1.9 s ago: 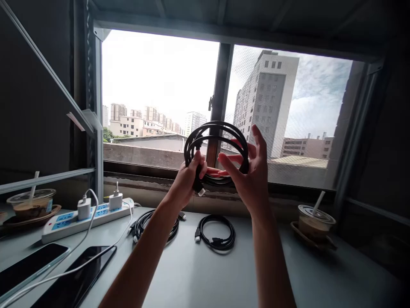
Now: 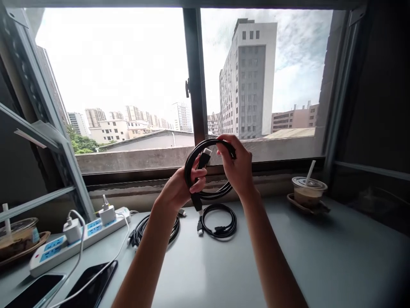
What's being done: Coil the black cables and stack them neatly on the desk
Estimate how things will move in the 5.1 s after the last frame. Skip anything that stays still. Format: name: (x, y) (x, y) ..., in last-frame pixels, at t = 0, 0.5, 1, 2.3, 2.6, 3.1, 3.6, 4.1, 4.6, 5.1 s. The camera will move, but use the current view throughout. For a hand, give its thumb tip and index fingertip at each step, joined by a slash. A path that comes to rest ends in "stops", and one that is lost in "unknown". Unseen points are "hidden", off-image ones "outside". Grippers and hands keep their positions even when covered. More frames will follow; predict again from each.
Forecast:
black HDMI cable: (210, 169) (212, 177) (208, 184) (221, 217) (222, 217) (219, 218) (221, 219) (221, 219) (223, 217) (224, 216)
left hand: (200, 163)/(195, 167) (192, 161)/(201, 168) (200, 168)/(194, 175) (212, 212)/(208, 208) (212, 212)/(207, 207) (192, 208)/(196, 203) (228, 223)/(228, 221) (234, 228)/(221, 227) (228, 218)/(223, 226) (227, 215)/(223, 224)
right hand: (221, 144)/(218, 143) (214, 152)/(208, 144) (215, 173)/(206, 160) (223, 207)/(222, 204) (225, 204)/(224, 205) (231, 201)/(231, 202) (226, 205)/(227, 206) (230, 212)/(226, 209) stops

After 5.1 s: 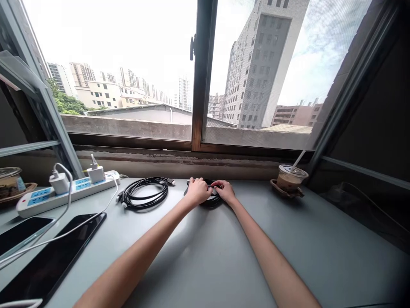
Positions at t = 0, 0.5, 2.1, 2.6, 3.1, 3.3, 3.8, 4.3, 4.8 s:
black HDMI cable: (209, 191) (209, 192) (195, 196) stops
right hand: (216, 187)/(211, 186) (218, 179)/(217, 180) (219, 195)/(221, 193) (218, 199)/(221, 191) (221, 197)/(222, 190) (221, 198)/(220, 191) (211, 188)/(216, 181) (200, 182)/(200, 178) (200, 183)/(200, 179)

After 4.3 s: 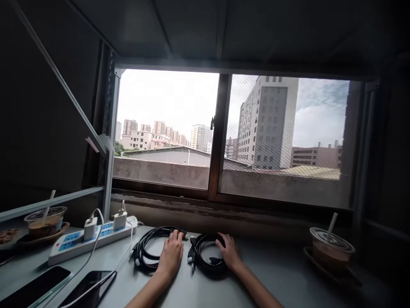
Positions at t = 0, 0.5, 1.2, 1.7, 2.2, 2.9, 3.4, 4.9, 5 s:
black HDMI cable: (156, 246) (156, 246) (159, 243) (154, 246) (159, 223) (159, 200) (154, 196) (171, 203) (169, 200)
left hand: (179, 243)/(183, 236) (177, 244)/(187, 243) (182, 245)/(176, 250) (178, 236)/(177, 243) (160, 209)/(165, 208) (151, 169)/(159, 173) (146, 165)/(155, 170) (178, 172)/(185, 170) (176, 170)/(186, 170)
right hand: (218, 238)/(217, 232) (218, 239)/(217, 233) (220, 242)/(219, 236) (224, 235)/(223, 237) (235, 232)/(233, 231) (237, 224)/(237, 221) (172, 207)/(172, 198) (176, 207)/(176, 199) (171, 207)/(171, 198)

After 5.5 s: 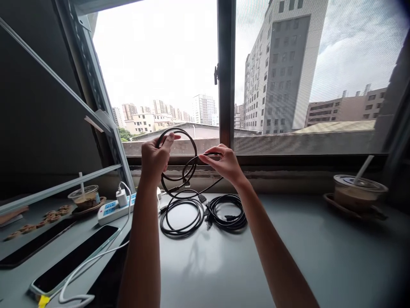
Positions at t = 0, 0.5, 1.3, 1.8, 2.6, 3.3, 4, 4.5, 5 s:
black HDMI cable: (184, 167) (179, 174) (184, 182) (196, 185) (210, 182) (190, 178) (178, 174) (236, 166) (239, 179)
left hand: (174, 132)/(180, 136) (152, 130)/(158, 133) (183, 146)/(181, 159) (197, 159)/(190, 159) (211, 137)/(216, 141) (137, 110)/(145, 176) unknown
right hand: (199, 157)/(202, 155) (215, 146)/(215, 152) (199, 172)/(202, 180) (225, 139)/(237, 156) (259, 116)/(271, 146) (220, 139)/(224, 161) (229, 140)/(226, 125) (358, 94)/(353, 83) (306, 108)/(300, 120)

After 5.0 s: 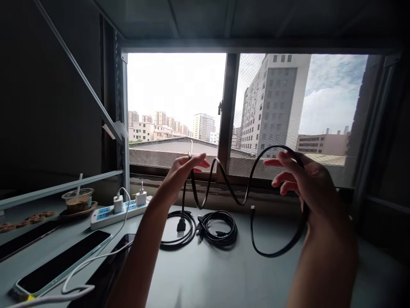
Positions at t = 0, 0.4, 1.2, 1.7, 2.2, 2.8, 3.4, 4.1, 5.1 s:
black HDMI cable: (234, 192) (234, 198) (224, 202) (229, 206) (230, 208) (262, 227) (272, 218) (267, 194) (252, 185)
left hand: (205, 153)/(209, 166) (211, 156)/(215, 180) (202, 151)/(205, 184) (229, 158)/(219, 198) (181, 166)/(198, 200) (243, 170)/(247, 202) (248, 177)/(248, 180) (247, 188)/(252, 202) (239, 182)/(243, 195)
right hand: (276, 152)/(276, 157) (263, 158)/(272, 164) (238, 174)/(235, 164) (227, 179)/(222, 167) (238, 171)/(231, 159) (256, 189)/(251, 181) (278, 178)/(271, 183) (274, 160)/(267, 157) (257, 155)/(253, 159)

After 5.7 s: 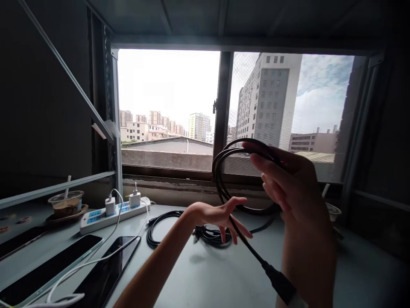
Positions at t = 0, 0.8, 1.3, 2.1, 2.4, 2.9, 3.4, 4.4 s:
black HDMI cable: (247, 184) (226, 165) (217, 172) (207, 169) (213, 175) (216, 177) (219, 174) (228, 186)
left hand: (249, 201)/(254, 245) (209, 161)/(213, 166) (199, 154)/(194, 168) (198, 153)/(180, 173) (205, 158)/(187, 175) (207, 160)/(208, 164) (205, 155)/(202, 169) (218, 160)/(201, 181)
right hand: (251, 157)/(243, 147) (230, 156)/(232, 156) (248, 151)/(247, 149) (237, 155)/(221, 162) (226, 167)/(229, 177) (227, 163)/(225, 166) (233, 162)/(235, 173) (234, 165)/(233, 164)

